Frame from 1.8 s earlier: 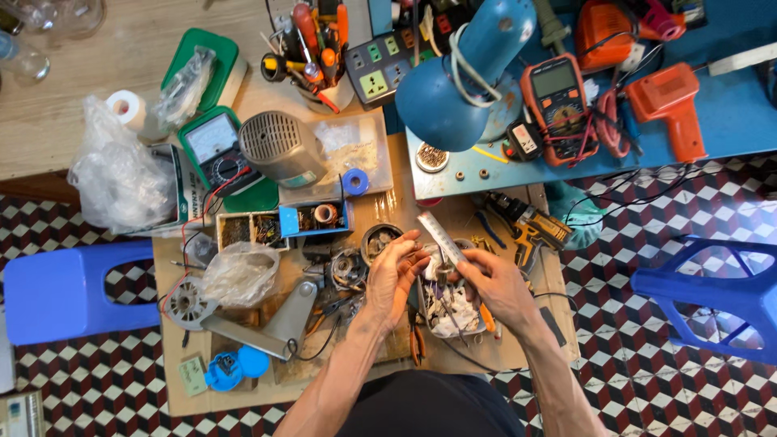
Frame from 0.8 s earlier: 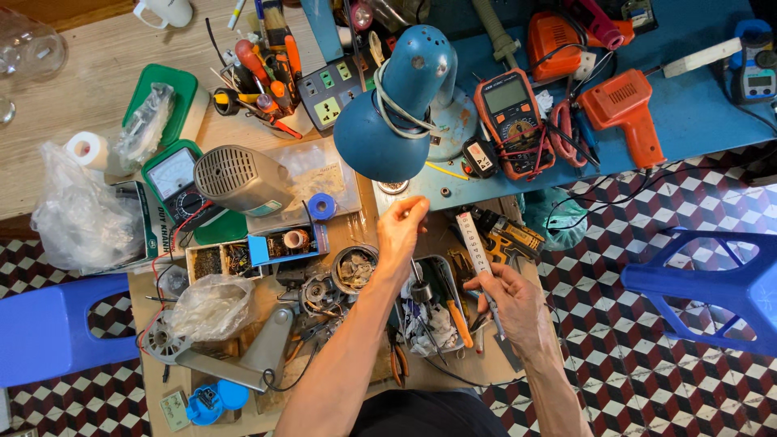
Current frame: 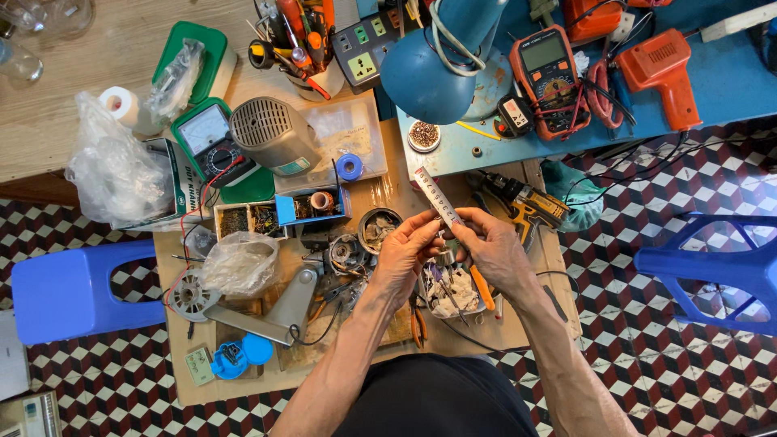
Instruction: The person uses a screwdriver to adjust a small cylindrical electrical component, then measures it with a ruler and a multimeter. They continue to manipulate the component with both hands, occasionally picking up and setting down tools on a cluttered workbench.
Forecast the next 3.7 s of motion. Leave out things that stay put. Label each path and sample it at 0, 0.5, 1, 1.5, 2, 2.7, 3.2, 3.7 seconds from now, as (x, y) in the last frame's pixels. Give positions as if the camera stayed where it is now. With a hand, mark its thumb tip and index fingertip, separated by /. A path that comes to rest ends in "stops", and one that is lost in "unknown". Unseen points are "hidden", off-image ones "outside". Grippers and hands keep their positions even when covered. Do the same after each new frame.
steel ruler: (438, 200) (436, 198) (439, 197) (438, 198) (439, 198) (435, 195) (435, 192) (490, 232)
left hand: (432, 224)/(438, 214) (428, 222)/(434, 215) (430, 221)/(435, 215) (430, 221)/(435, 216) (429, 222)/(435, 215) (426, 220)/(432, 212) (425, 218)/(431, 211) (432, 202)/(436, 197)
right hand: (455, 225)/(448, 215) (454, 228)/(447, 215) (455, 227)/(447, 216) (454, 229)/(448, 217) (453, 229)/(446, 216) (451, 226)/(445, 211) (450, 225)/(444, 210) (490, 250)/(481, 250)

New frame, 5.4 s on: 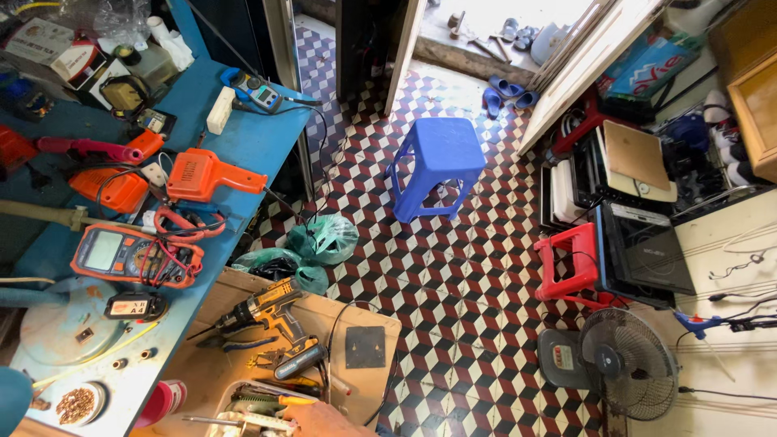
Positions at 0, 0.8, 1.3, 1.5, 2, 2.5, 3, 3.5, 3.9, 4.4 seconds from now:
steel ruler: hidden outside (281, 423) (276, 407) (281, 404) (260, 376) (243, 358) (264, 361) (264, 353) (264, 353)
right hand: (295, 425)/(284, 416) outside outside outside/(304, 430) outside/(309, 423) (286, 396)/(277, 384) (257, 355)/(247, 352) (276, 375)/(270, 362) outside outside

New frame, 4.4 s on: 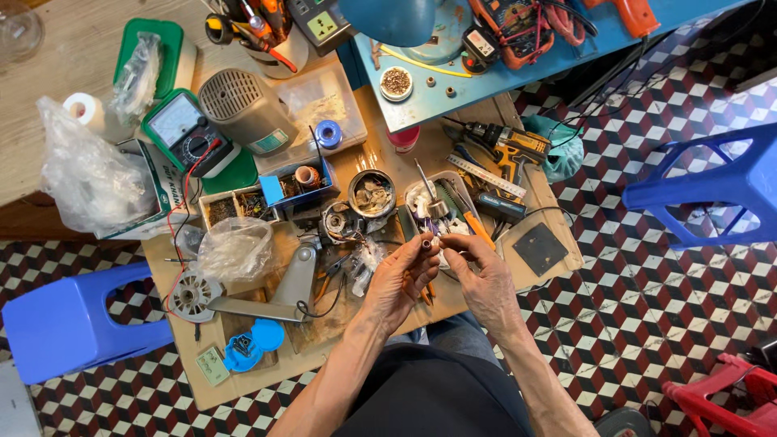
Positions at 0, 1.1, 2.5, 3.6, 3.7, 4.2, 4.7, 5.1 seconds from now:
metal motor rotor with shaft: (437, 210) (434, 206) (449, 212) (477, 226) (480, 228) (485, 231) (484, 231) (471, 229)
small metal bushing: (427, 244) (507, 238) (508, 221) (519, 229) (524, 231) (526, 233) (526, 233) hidden
left hand: (411, 242)/(428, 238) (456, 184)/(432, 187) (464, 198)/(453, 190) (495, 215)/(484, 205) (499, 216)/(487, 207) (506, 222)/(498, 214) stops
right hand: (449, 253)/(446, 238) (508, 243)/(507, 233) (512, 227)/(512, 215) (516, 240)/(517, 222) (519, 240)/(520, 223) (523, 243)/(523, 228) (524, 242)/(524, 229) (530, 236)/(528, 226)

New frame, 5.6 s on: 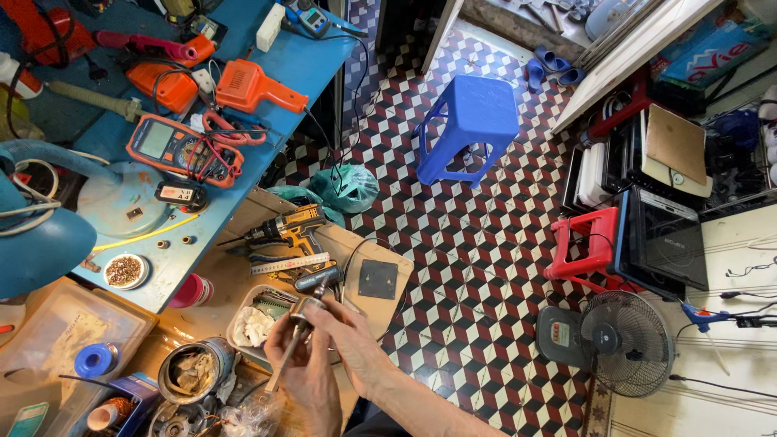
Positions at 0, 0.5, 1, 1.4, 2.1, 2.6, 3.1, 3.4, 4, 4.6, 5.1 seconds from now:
metal motor rotor with shaft: (308, 311) (330, 320) (338, 347) (377, 367) (394, 369) (393, 367) (383, 366) (374, 369) (378, 366) (362, 370) (356, 374)
left hand: (320, 327)/(288, 317) (288, 336)/(278, 313) (310, 344)/(315, 329) (346, 356)/(352, 350) (368, 358)/(370, 349) (363, 357)/(368, 348) (357, 355)/(361, 350) (350, 360)/(356, 352) (352, 358)/(358, 348) (336, 362)/(342, 355) (330, 367)/(337, 357)
right hand: (315, 310)/(307, 310) (319, 343)/(322, 298) (332, 377)/(337, 324) (369, 395)/(378, 346) (387, 396)/(397, 353) (386, 396)/(397, 352) (376, 395)/(386, 353) (366, 396)/(378, 356) (369, 394)/(379, 353) (353, 399)/(365, 358) (344, 403)/(356, 364)

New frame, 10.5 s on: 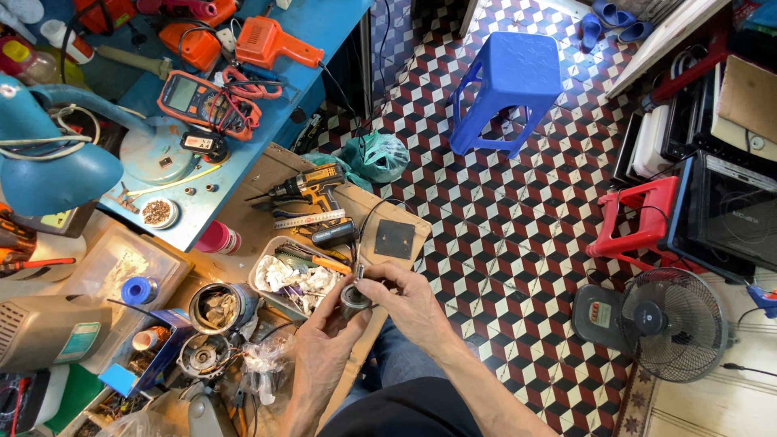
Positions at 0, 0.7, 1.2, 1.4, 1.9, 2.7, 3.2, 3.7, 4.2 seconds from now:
metal motor rotor with shaft: (356, 297) (523, 245) (729, 153) (716, 132) (704, 14) outside outside outside outside
white panelled wooden door: (660, 40) (660, 40) (660, 40) (660, 40) (660, 40) outside outside outside outside
left hand: (365, 314)/(351, 278) (542, 255)/(534, 226) (756, 158)/(737, 127) (742, 136)/(724, 109) (726, 12)/outside outside outside outside outside
right hand: (364, 285)/(356, 279) (545, 234)/(532, 231) (753, 149)/(733, 146) (734, 135)/(723, 129) (717, 19)/(705, 22) outside outside outside outside

